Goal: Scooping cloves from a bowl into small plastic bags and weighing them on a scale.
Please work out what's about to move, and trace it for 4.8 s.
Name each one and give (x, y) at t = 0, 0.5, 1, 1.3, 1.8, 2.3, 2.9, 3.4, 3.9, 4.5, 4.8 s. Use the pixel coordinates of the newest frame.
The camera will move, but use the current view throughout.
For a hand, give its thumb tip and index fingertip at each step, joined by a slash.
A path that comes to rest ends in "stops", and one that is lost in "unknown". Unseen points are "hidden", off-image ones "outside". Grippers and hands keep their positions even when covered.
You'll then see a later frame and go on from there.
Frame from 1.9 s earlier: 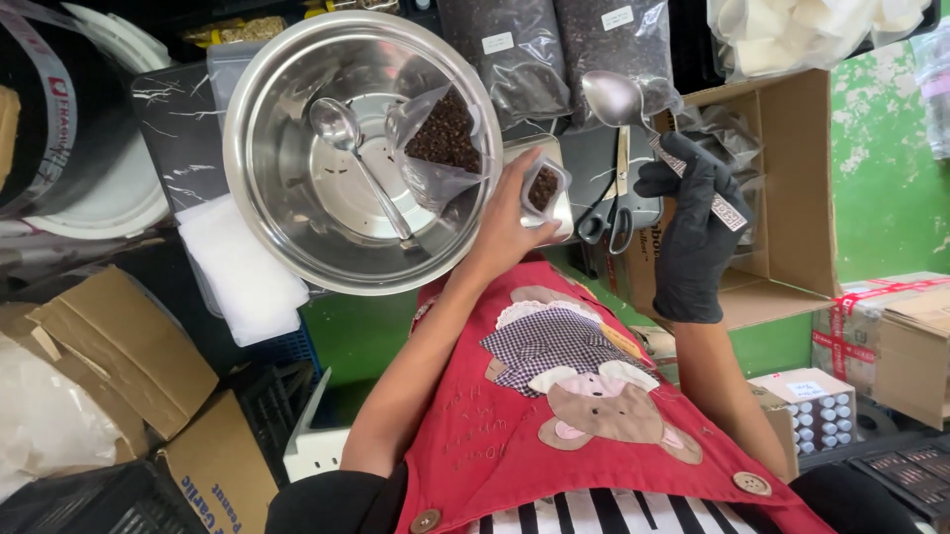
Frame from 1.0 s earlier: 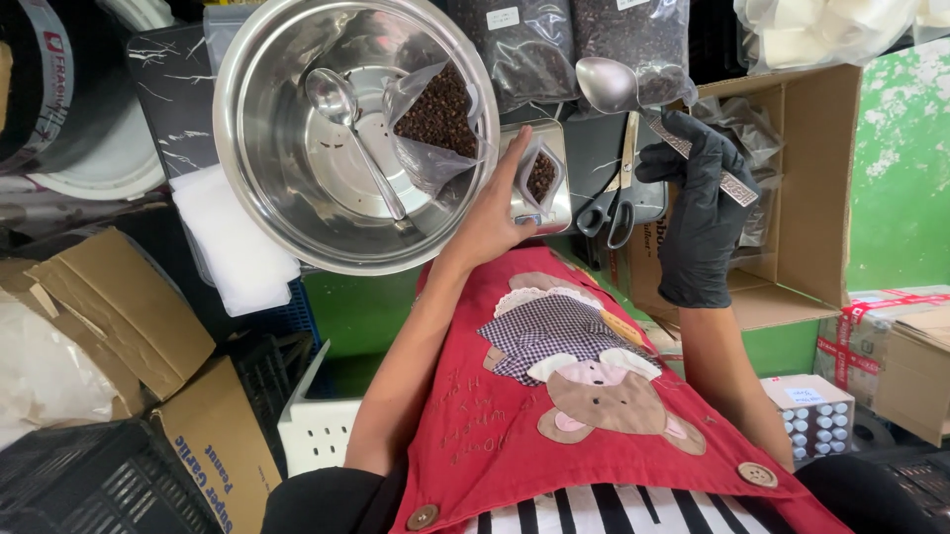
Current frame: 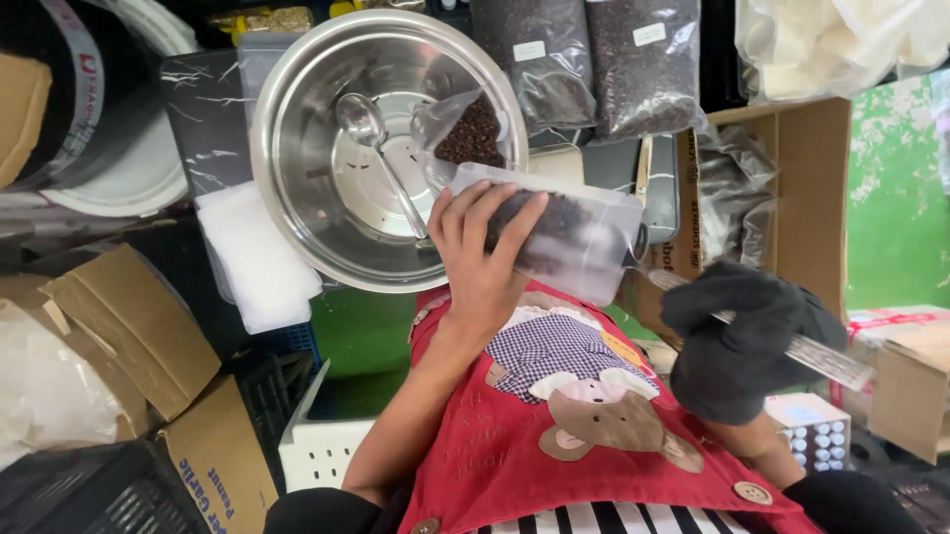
metal spoon with patterned handle: (705, 304) (596, 230) (560, 210) (572, 203) (541, 166) (657, 164) (716, 169) (707, 172) (671, 198) (708, 256) (686, 257)
small translucent zip pouch: (549, 233) (440, 200) (415, 191) (404, 180) (397, 182) (544, 223) (570, 199) (569, 196) (578, 195) (569, 290) (548, 296)
left hand: (509, 233)/(536, 196) (400, 189)/(429, 162) (393, 178)/(399, 155) (373, 188)/(387, 150) (381, 201)/(361, 166) (564, 244)/(549, 198) (563, 228)/(559, 178) (552, 239)/(541, 214) (568, 207)/(555, 215) (589, 283)/(551, 233) (563, 267)/(549, 259)
right hand: (719, 307)/(680, 305) (673, 201)/(625, 218) (636, 198)/(609, 195) (636, 190)/(611, 187) (576, 181)/(546, 186) (699, 189)/(652, 178) (766, 193)/(711, 175) (727, 179)/(701, 178) (648, 190)/(636, 162) (615, 237)/(634, 222) (586, 247)/(612, 229)

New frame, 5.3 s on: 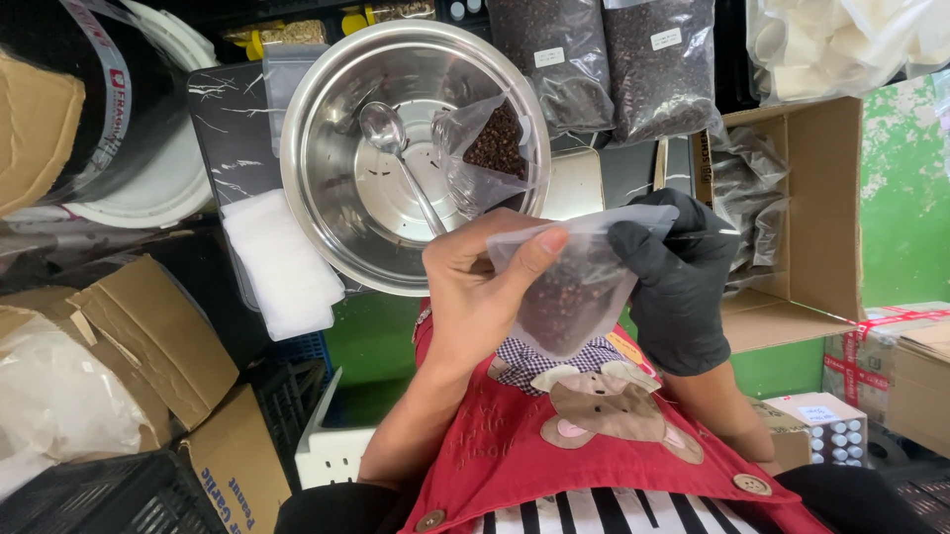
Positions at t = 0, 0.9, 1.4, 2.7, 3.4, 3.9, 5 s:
metal spoon with patterned handle: (717, 233) (729, 246) (723, 234) (520, 290) outside hidden hidden
small translucent zip pouch: (576, 279) (583, 305) (586, 290) (453, 292) hidden hidden hidden
small translucent zip pouch: hidden hidden hidden (285, 252) (273, 235) (609, 294) (428, 196)
left hand: (568, 231)/(564, 240) (504, 220)/(509, 286) (563, 232)/(562, 244) (292, 259)/(241, 258) (242, 247)/(226, 239) (586, 315)/(556, 332) (477, 260)/(480, 263)
right hand: (607, 226)/(629, 215) (628, 223)/(640, 244) (628, 214)/(644, 223) (470, 280)/(470, 266) (879, 247)/(913, 193) (583, 252)/(591, 220) (492, 242)/(506, 247)

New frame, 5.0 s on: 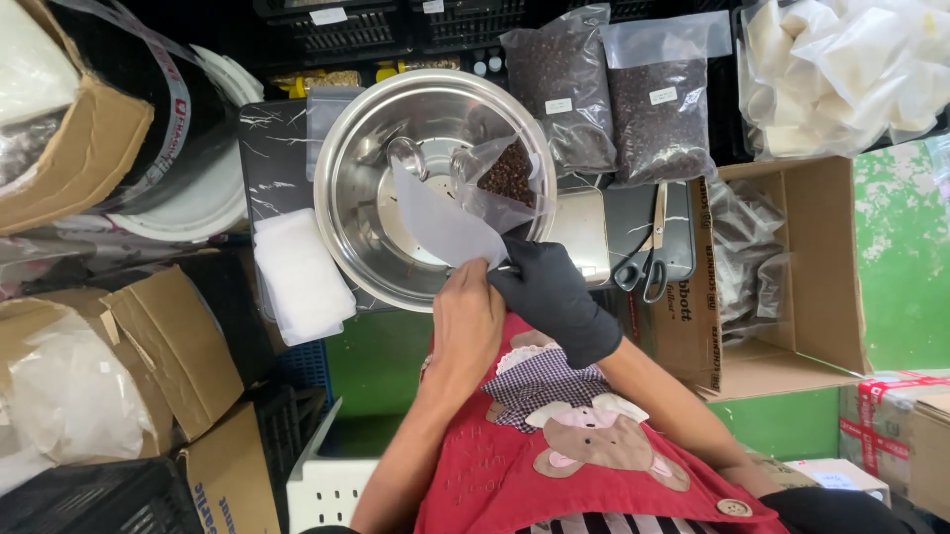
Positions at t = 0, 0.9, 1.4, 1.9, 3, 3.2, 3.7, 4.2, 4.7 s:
metal spoon with patterned handle: hidden (527, 267) (546, 235) (544, 243) (544, 256) (555, 251) (563, 250) (560, 259) (560, 259)
small translucent zip pouch: (445, 223) (451, 166) (448, 190) (455, 201) (452, 221) (459, 205) (482, 199) (474, 213) (478, 202)
left hand: (486, 283)/(489, 286) (456, 241)/(476, 185) (412, 207)/(355, 164) (379, 202)/(363, 197) (371, 199)/(370, 200) (403, 191)/(367, 181) (410, 186)/(403, 195) (392, 191)/(400, 198) (421, 199)/(399, 174)
right hand: (501, 268)/(513, 273) (506, 223)/(499, 230) (501, 199)/(508, 228) (500, 210)/(502, 234) (494, 228)/(494, 246) (498, 217)/(500, 235) (508, 215)/(508, 236) (508, 226)/(505, 246) (506, 228)/(502, 232)

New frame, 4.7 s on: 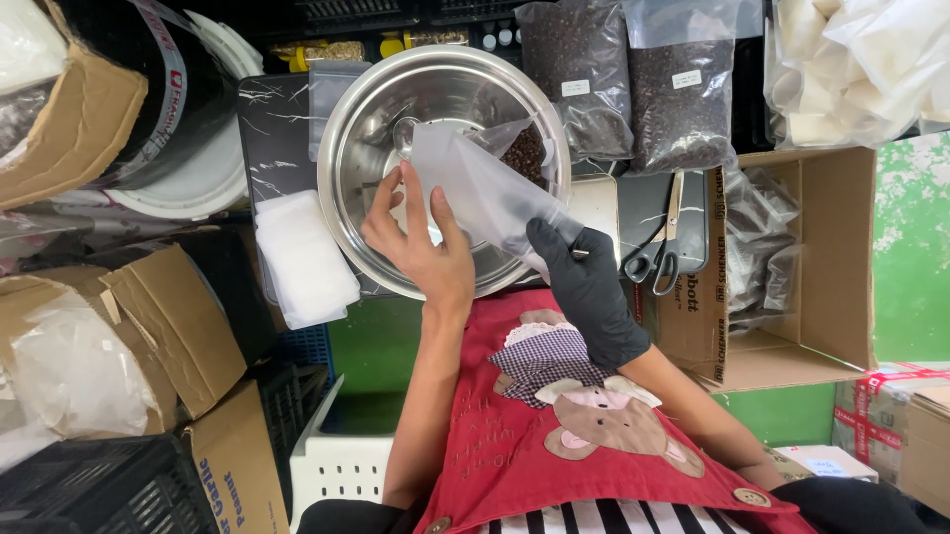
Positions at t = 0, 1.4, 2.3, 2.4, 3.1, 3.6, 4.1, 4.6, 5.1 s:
metal spoon with patterned handle: (574, 255) (653, 217) (554, 193) (544, 196) (588, 167) (582, 166) (604, 158) (539, 175) (534, 192)
small translucent zip pouch: (490, 193) (458, 277) (481, 233) (479, 234) (443, 177) (467, 173) (455, 179) (464, 190) (464, 190)
left hand: (430, 189)/(408, 162) (466, 255)/(494, 235) (450, 194)/(470, 186) (447, 194)/(467, 185) (483, 205)/(419, 132) (501, 203)/(446, 126) (494, 205)/(432, 140) (498, 216)/(442, 160) (492, 210)/(446, 156)
right hand: (519, 221)/(514, 225) (614, 197)/(579, 187) (571, 176)/(550, 182) (563, 179)/(542, 182) (627, 142)/(598, 159) (620, 135)/(586, 154) (601, 153)/(598, 154) (548, 181)/(545, 156) (546, 209)/(542, 171)

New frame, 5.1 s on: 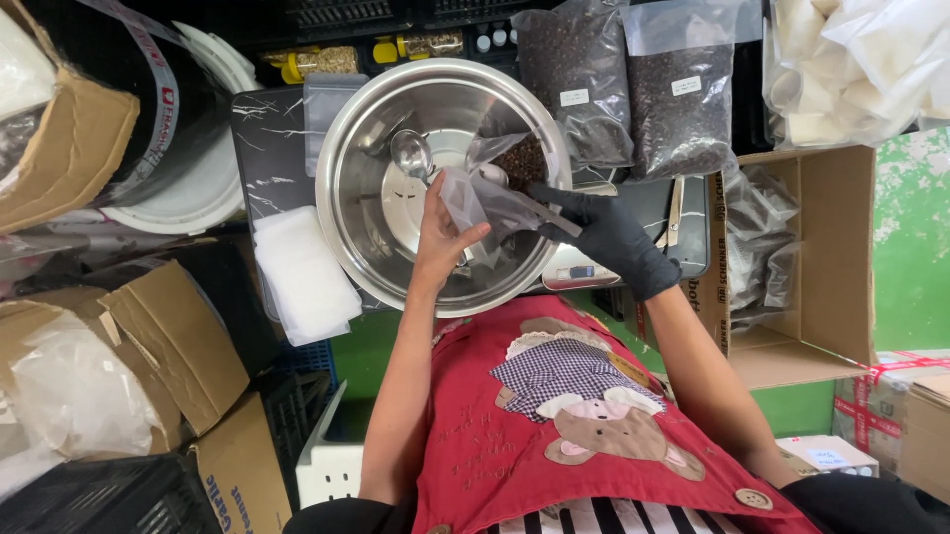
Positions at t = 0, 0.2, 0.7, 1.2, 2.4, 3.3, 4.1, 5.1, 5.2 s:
metal spoon with patterned handle: (534, 206) (547, 181) (548, 188) (535, 219) (566, 196) (553, 190) (554, 214) (590, 181) (591, 176)
right hand: (547, 223)/(543, 185) (559, 179)/(548, 171) (576, 210)/(559, 189) (557, 227)/(544, 214) (615, 181)/(587, 197) (566, 187)/(570, 199) (605, 225)/(578, 211) (650, 177)/(618, 179) (657, 170)/(622, 172)

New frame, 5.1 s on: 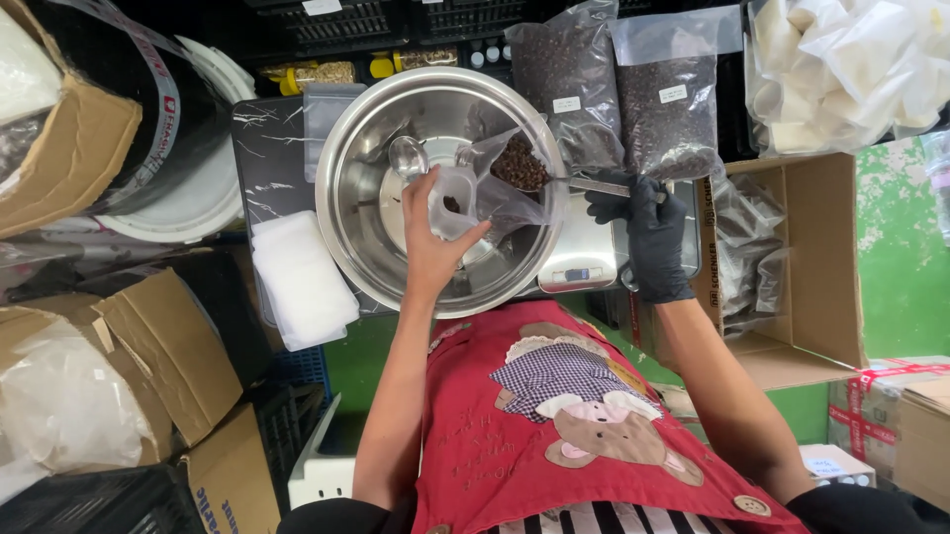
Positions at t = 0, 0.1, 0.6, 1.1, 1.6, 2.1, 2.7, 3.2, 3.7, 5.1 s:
metal spoon with patterned handle: (582, 182) (583, 178) (597, 174) (529, 208) (535, 184) (547, 201) (537, 197) (580, 186) (588, 186) (560, 215)
small translucent zip pouch: (453, 203) (453, 201) (468, 199) (472, 194) (469, 206) (467, 203) (469, 206) (463, 208) (473, 200) (465, 214)
left hand: (487, 222)/(437, 166) (488, 221)/(436, 163) (500, 221)/(449, 162) (508, 217)/(446, 158) (496, 225)/(450, 174) (499, 223)/(453, 170) (500, 227)/(455, 173) (498, 228)/(451, 173) (505, 220)/(457, 164) (499, 234)/(450, 180)
right hand: (639, 178)/(609, 181) (646, 170)/(613, 174) (661, 153)/(634, 167) (557, 239)/(558, 226) (556, 220)/(539, 188) (557, 208)/(553, 209) (586, 188)/(561, 190) (634, 168)/(615, 180) (631, 162)/(621, 173) (576, 216)/(566, 219)

